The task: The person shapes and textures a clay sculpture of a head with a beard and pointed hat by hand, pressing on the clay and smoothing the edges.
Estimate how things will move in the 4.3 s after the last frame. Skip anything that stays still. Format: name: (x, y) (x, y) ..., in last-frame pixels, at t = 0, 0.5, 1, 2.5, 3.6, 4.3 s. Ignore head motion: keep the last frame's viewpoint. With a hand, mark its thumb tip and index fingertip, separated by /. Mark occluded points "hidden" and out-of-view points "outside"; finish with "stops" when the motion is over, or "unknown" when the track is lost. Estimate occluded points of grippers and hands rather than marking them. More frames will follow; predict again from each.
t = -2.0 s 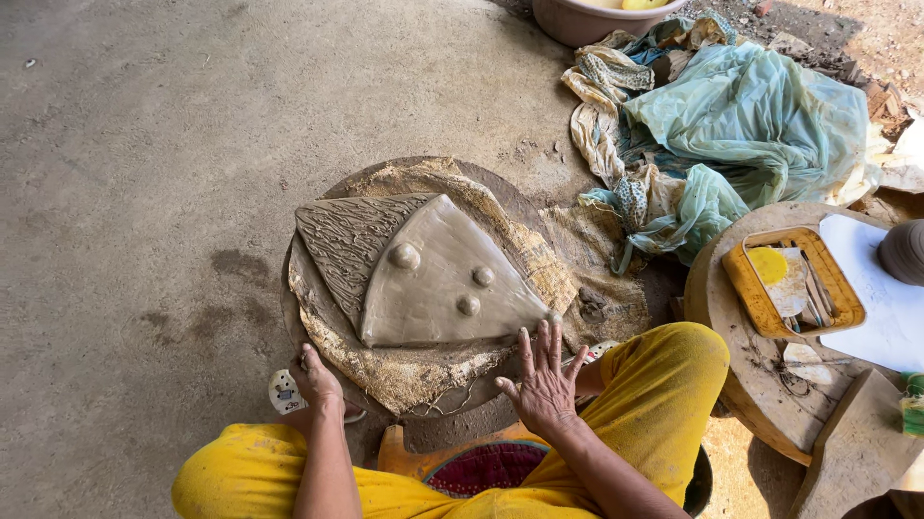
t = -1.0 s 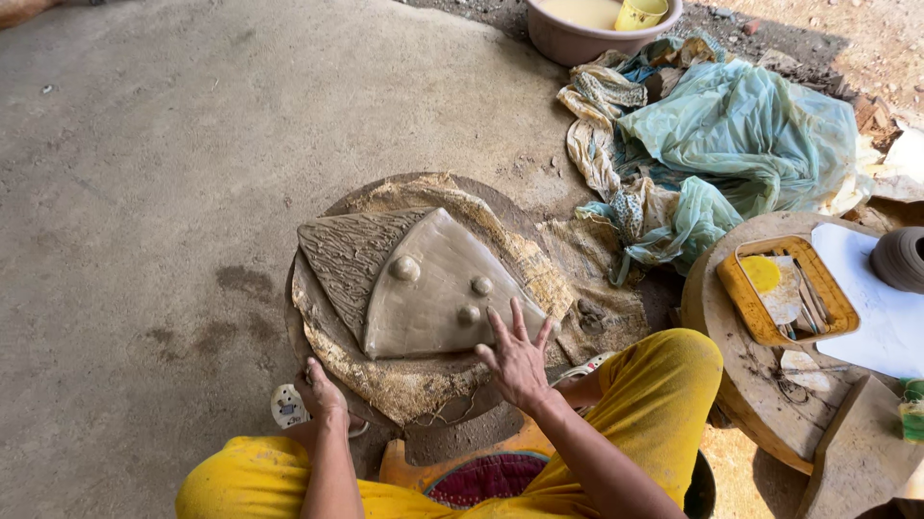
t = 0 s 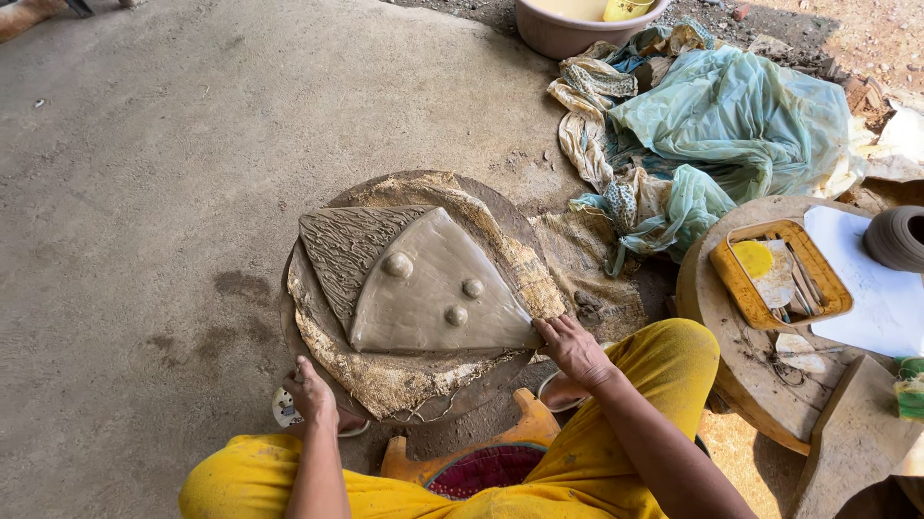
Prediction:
left hand: (300, 357)/(296, 374) (322, 370)/(309, 383) (322, 366)/(309, 375) (324, 373)/(314, 383) (331, 361)/(306, 369) (331, 362)/(308, 368)
right hand: (540, 349)/(537, 312) (531, 368)/(556, 337) (529, 368)/(549, 326) (431, 426)/(408, 384) (416, 421)/(390, 383) (459, 445)/(439, 394)

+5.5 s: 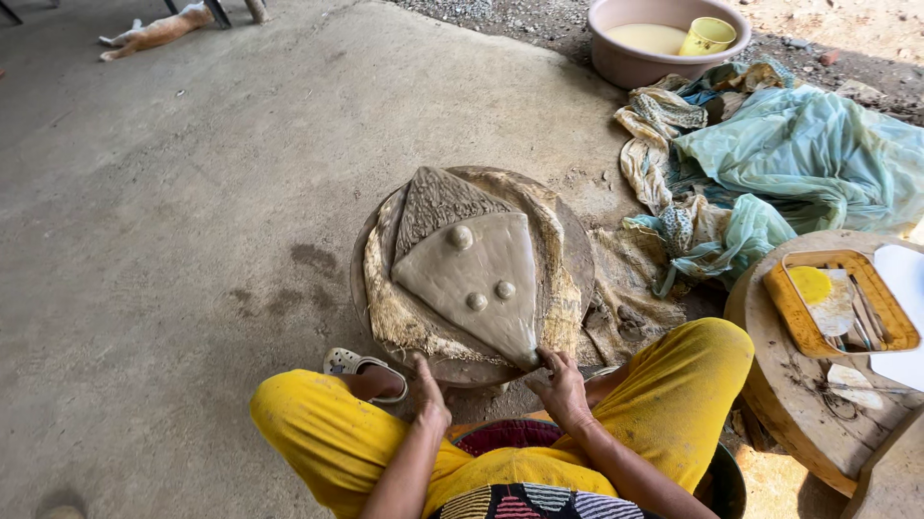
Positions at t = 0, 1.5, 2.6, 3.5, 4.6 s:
round pottery turntable with burlap cover: (474, 275) (475, 280) (473, 284) (482, 303) (486, 303)
clay bearded head sculpture: (466, 262) (472, 264) (474, 271) (478, 283) (478, 283)
left hand: (414, 354)/(408, 374) (468, 395)/(467, 392) (393, 374)/(413, 374) (369, 326)/(348, 337) (365, 318)/(349, 334)
right hand: (528, 382)/(540, 346) (576, 349)/(577, 334) (572, 358)/(572, 342) (501, 224)/(491, 218) (430, 205)/(428, 205)

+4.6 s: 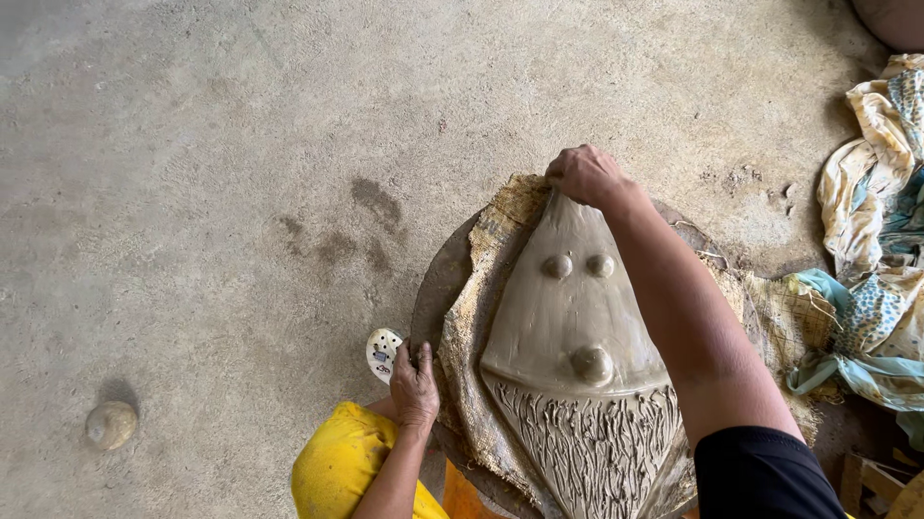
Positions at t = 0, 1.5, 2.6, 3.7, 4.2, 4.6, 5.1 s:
right hand: (553, 181)/(549, 176) (558, 165)/(571, 181) (565, 206)/(560, 165) (594, 214)/(578, 167) (589, 188)/(585, 171) (621, 216)/(586, 193) (620, 206)/(591, 189)

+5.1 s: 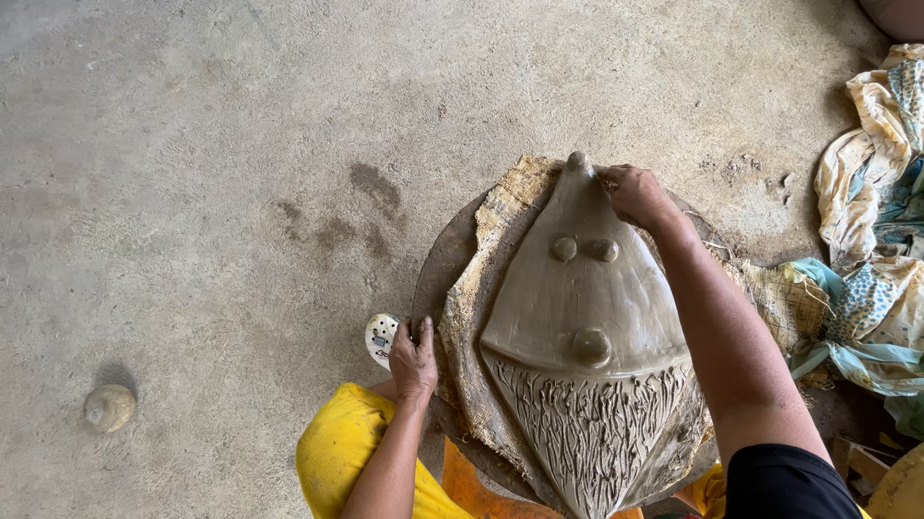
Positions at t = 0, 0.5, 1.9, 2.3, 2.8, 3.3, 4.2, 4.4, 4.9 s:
right hand: (627, 193)/(598, 176) (620, 193)/(593, 178) (604, 208)/(603, 160) (590, 183)/(596, 133) (574, 189)/(597, 122) (567, 182)/(559, 159) (569, 226)/(587, 136) (561, 213)/(587, 128) (567, 229)/(562, 206)

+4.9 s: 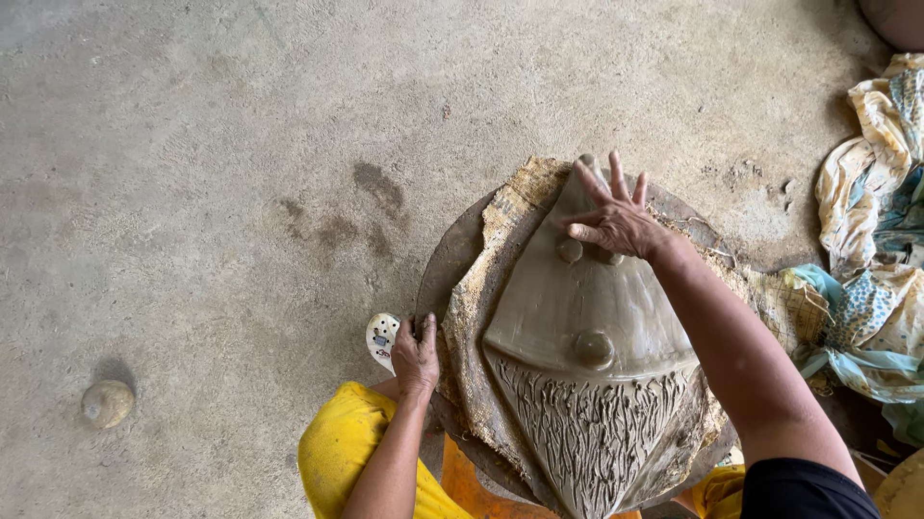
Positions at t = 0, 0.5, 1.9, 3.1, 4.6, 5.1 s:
left hand: (431, 317)/(424, 324) (431, 314)/(405, 314) (427, 320)/(421, 328) (428, 317)/(423, 324) stops
right hand: (571, 234)/(566, 210) (610, 211)/(611, 171) (564, 146)/(573, 165) (606, 189)/(611, 166) (580, 180)/(577, 162) (564, 182)/(562, 172)

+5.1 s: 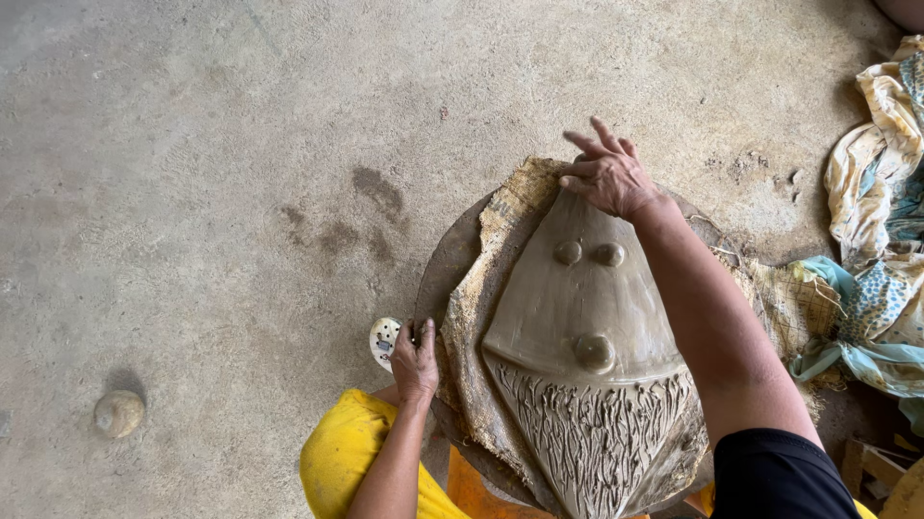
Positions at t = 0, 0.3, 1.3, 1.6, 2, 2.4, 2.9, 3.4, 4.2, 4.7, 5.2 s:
round pottery turntable with burlap cover: (588, 347) (585, 345) (580, 342) (583, 333) (586, 318) (591, 307) (590, 298) (593, 300) stops
clay bearded head sculpture: (592, 343) (592, 343) (592, 343) (592, 343) (596, 332) (599, 319) (598, 308) (601, 302) stops
left hand: (429, 320)/(424, 325) (428, 320)/(424, 326) (427, 305)/(398, 307) (428, 303)/(417, 310) (417, 308)/(431, 329) (474, 400)/(448, 385) (489, 385)/(461, 376) (519, 417)/(483, 398) (557, 473)/(546, 428) (539, 455)/(518, 442) (468, 393)/(440, 362)
right hand: (560, 181)/(559, 170) (588, 190)/(584, 175) (595, 190)/(589, 159) (655, 266)/(643, 245) (762, 394)/(772, 378) (760, 433)/(765, 419) (766, 422)/(769, 413) (772, 417)/(777, 403) (760, 412)/(765, 397) (760, 415)/(768, 402) (758, 417)/(774, 400)

